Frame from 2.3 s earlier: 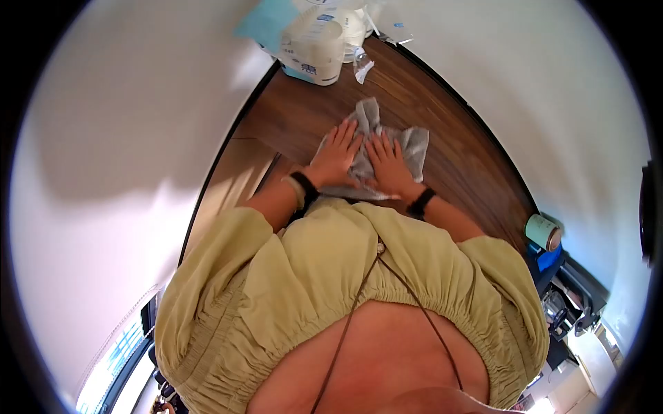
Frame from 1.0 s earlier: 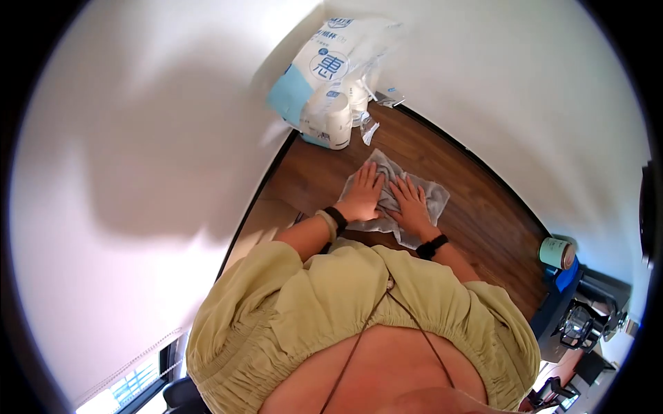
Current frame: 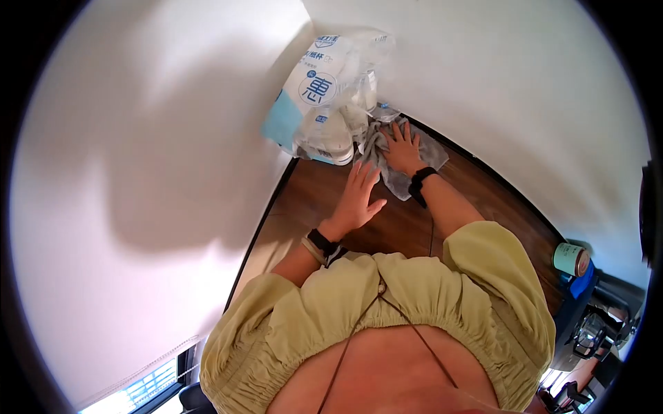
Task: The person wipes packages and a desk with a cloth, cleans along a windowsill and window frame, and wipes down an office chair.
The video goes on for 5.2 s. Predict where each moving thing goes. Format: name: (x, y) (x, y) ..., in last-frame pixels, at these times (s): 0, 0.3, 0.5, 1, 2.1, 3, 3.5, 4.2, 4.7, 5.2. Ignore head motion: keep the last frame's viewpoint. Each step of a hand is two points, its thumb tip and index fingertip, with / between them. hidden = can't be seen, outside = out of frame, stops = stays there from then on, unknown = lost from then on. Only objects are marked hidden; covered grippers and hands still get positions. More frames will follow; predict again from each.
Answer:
gray cleaning cloth: (400, 157) (393, 182) (408, 216) (428, 238) (539, 206) (499, 233) (473, 269) (503, 279) (494, 268) (489, 260)
half-empty plastic pack of paper cups: (316, 88) (316, 88) (327, 82) (310, 82) (499, 198) (510, 220) (520, 236) (470, 214) (489, 244) (489, 244)
paper cup pack with torn strip: (327, 140) (327, 140) (327, 140) (327, 140) (327, 140) (327, 140) (327, 140) (327, 140) (327, 140) (308, 128)
left hand: (381, 202)/(379, 171) (352, 113)/(313, 62) (338, 116)/(299, 63) (320, 93)/(311, 57) (483, 193)/(489, 184) (478, 187)/(484, 182) (482, 177)/(485, 172) (456, 193)/(447, 195) (396, 164)/(362, 151) (346, 128)/(296, 149)
right hand: (383, 152)/(383, 129) (397, 195)/(394, 169) (414, 233)/(412, 206) (434, 260)/(436, 235) (509, 234)/(527, 211) (480, 261)/(489, 250) (512, 224)/(489, 213) (526, 269)/(515, 259) (515, 256)/(502, 249) (511, 246)/(498, 238)

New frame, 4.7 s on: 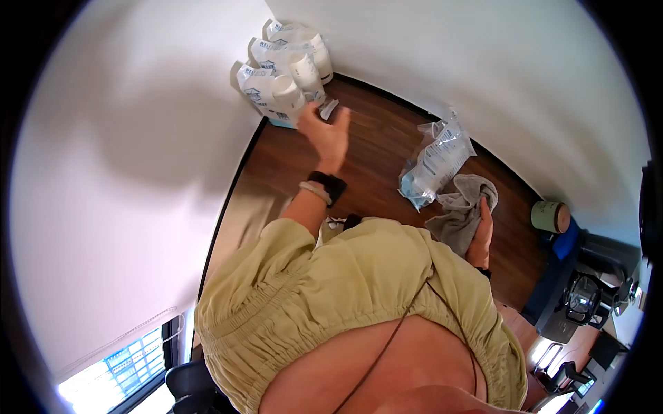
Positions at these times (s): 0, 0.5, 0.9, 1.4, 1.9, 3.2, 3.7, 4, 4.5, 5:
gray cleaning cloth: (461, 212) (455, 205) (456, 205) (453, 203) (472, 159) (426, 207) (433, 131) (410, 162) (420, 172) (532, 161)
paper cup pack with torn strip: (271, 95) (269, 89) (264, 92) (267, 102) (332, 120) (437, 129) (470, 99) (434, 107) (452, 124) (451, 166)
left hand: (347, 113)/(315, 103) (306, 91)/(263, 111) (286, 114)/(258, 113) (290, 117)/(252, 130) (320, 121)/(300, 105) (365, 85)/(391, 81) (428, 132)/(419, 103) (362, 92)/(396, 86) (378, 109)/(408, 104) (420, 167)/(426, 122)
right hand: (482, 198)/(467, 192) (477, 188)/(463, 183) (477, 188)/(462, 182) (472, 183)/(457, 179) (479, 169)/(478, 144) (464, 166)/(437, 153) (450, 169)/(435, 129) (435, 191)/(438, 168) (434, 194)/(437, 164) (536, 172)/(540, 141)

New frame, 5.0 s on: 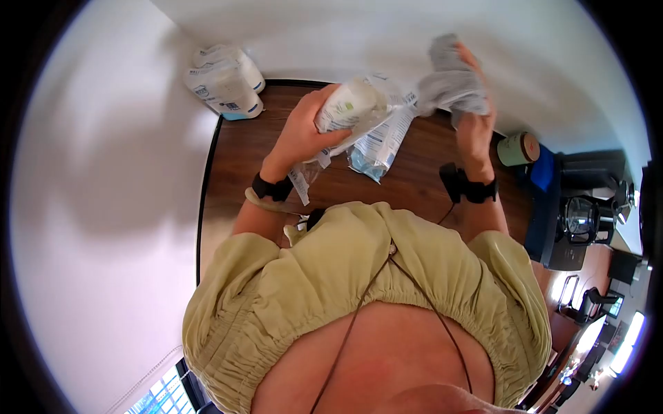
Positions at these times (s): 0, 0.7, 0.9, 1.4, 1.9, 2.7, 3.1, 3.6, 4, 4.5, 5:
gray cleaning cloth: (453, 83) (415, 107) (374, 157) (427, 174) (424, 164) (409, 156) (403, 153) (400, 78) (305, 127) (383, 109) (341, 135)
paper cup pack with torn strip: (355, 109) (350, 129) (315, 104) (345, 122) (357, 123) stops
white and blue paper cup pack: (223, 90) (223, 90) (223, 90) (223, 90) (207, 84) (214, 133) (209, 141) (305, 135) (335, 134) (326, 121) (335, 87)
left hand: (348, 131)/(340, 88) (318, 122)/(321, 96) (281, 95)/(295, 88) (345, 105)/(347, 107) (253, 67)/(215, 63) (201, 147)/(195, 155) (183, 165)/(174, 164) (256, 113)/(257, 97) (281, 113)/(300, 97) (270, 92)/(296, 81) (321, 122)/(348, 122)
right hand: (460, 91)/(454, 62) (392, 113)/(375, 110) (378, 155)/(364, 154) (442, 164)/(429, 159) (442, 155)/(427, 149) (427, 144)/(415, 138) (423, 139)/(413, 132) (368, 126)/(366, 107) (342, 143)/(311, 126) (377, 128)/(363, 120) (366, 154)/(352, 116)

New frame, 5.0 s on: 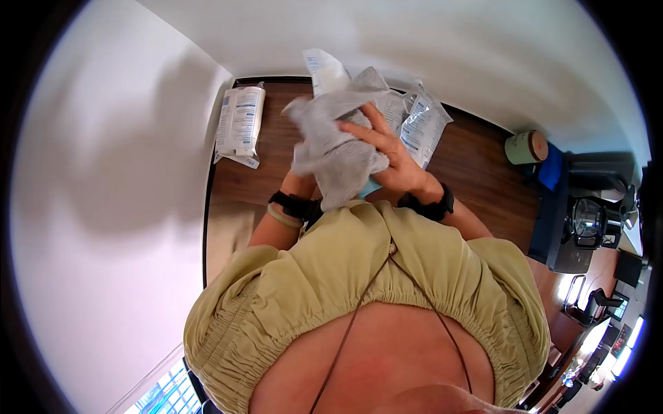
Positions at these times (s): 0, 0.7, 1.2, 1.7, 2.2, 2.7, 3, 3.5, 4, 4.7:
gray cleaning cloth: (337, 140) (327, 161) (361, 92) (397, 152) (449, 156) (430, 149) (426, 147) (438, 124) (347, 65) (320, 89)
white and blue paper cup pack: (331, 88) (308, 102) (319, 115) (282, 112) (375, 117) (379, 103) stops
white and blue paper cup pack: (240, 122) (240, 122) (240, 122) (240, 122) (240, 122) (240, 122) (235, 120) (236, 110) (283, 87) (341, 34)
left hand: (319, 123)/(348, 122) (268, 103)/(307, 87) (276, 111)/(304, 95) (241, 116)/(264, 98) (360, 95)/(370, 95) (231, 128)/(225, 137) (229, 137)/(232, 141) (241, 128)/(236, 126) (309, 118)/(292, 102) (291, 107)/(290, 92)
right hand: (363, 158)/(346, 121) (360, 175)/(344, 140) (378, 112)/(362, 110) (427, 129)/(406, 127) (479, 144)/(460, 132) (456, 140)/(441, 132) (446, 139)/(434, 130) (443, 139)/(445, 122) (314, 113)/(318, 84) (321, 130)/(308, 108)

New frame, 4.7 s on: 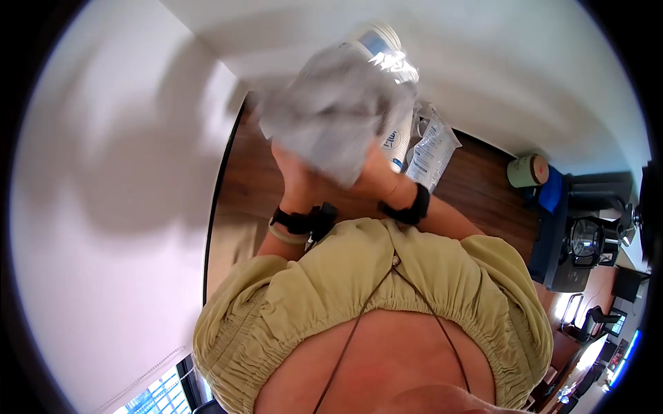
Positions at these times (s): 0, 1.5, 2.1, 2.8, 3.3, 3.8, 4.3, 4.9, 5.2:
gray cleaning cloth: (334, 112) (371, 76) (327, 141) (285, 113) (256, 128) (263, 129) (277, 190) (309, 192) (348, 211)
white and blue paper cup pack: (368, 67) (324, 133) (254, 140) (204, 189) (230, 189) (223, 173) (236, 127) (251, 118) (258, 122)
left hand: (303, 127)/(303, 112) (297, 146)/(320, 131) (270, 153)/(286, 136) (210, 217)/(220, 202) (205, 213)/(223, 200) (198, 201)/(214, 186) (215, 153)/(224, 148) (233, 132)/(237, 137) (284, 120)/(273, 116)
right hand: (332, 152)/(321, 130) (386, 92)/(350, 90) (326, 151)/(318, 152) (267, 144)/(283, 118) (253, 145)/(250, 125) (262, 131)/(267, 109) (288, 202)/(277, 188) (322, 204)/(311, 198) (368, 222)/(356, 214)

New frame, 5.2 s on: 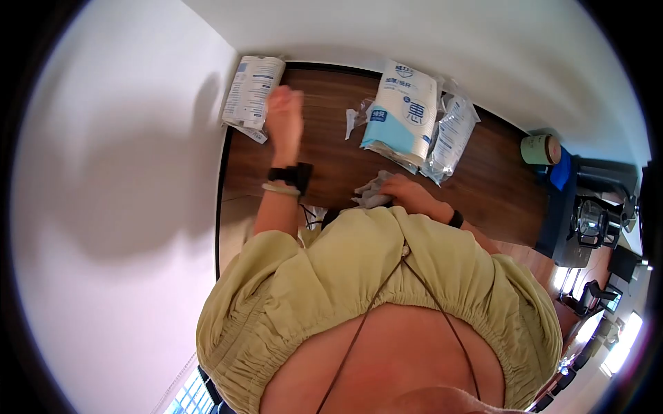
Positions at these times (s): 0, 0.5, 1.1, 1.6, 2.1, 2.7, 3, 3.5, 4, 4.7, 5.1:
gray cleaning cloth: (374, 190) (400, 189) (394, 186) (393, 184) (402, 187) (408, 184) (407, 183) (398, 181) (404, 182) (495, 191) (480, 185)
half-empty plastic pack of paper cups: (452, 136) (452, 136) (452, 136) (452, 136) (452, 136) (452, 136) (452, 136) (452, 136) (452, 136) (455, 137) (435, 135)
paper cup pack with torn strip: (392, 157) (392, 157) (392, 157) (392, 157) (406, 123) (393, 119) (309, 81) (235, 67) (238, 66) (229, 65) (229, 65)
white and blue paper cup pack: (402, 112) (405, 115) (242, 78) (243, 76) (256, 83) stops
left hand: (301, 92)/(285, 88) (403, 111)/(393, 106) (230, 78)/(223, 77) (265, 86)/(247, 62) (398, 121)/(380, 113) (392, 122)/(383, 114) (295, 78)/(295, 74) (218, 57)/(212, 61) (238, 45)/(231, 34) (449, 138)/(441, 138) (418, 135)/(419, 131)
right hand: (395, 201)/(383, 194) (418, 196)/(410, 182) (413, 194)/(405, 183) (413, 192)/(404, 180) (421, 194)/(412, 177) (428, 188)/(421, 167) (422, 189)/(416, 171) (417, 190)/(409, 171) (423, 190)/(414, 171) (509, 197)/(503, 186) (495, 189)/(488, 180)

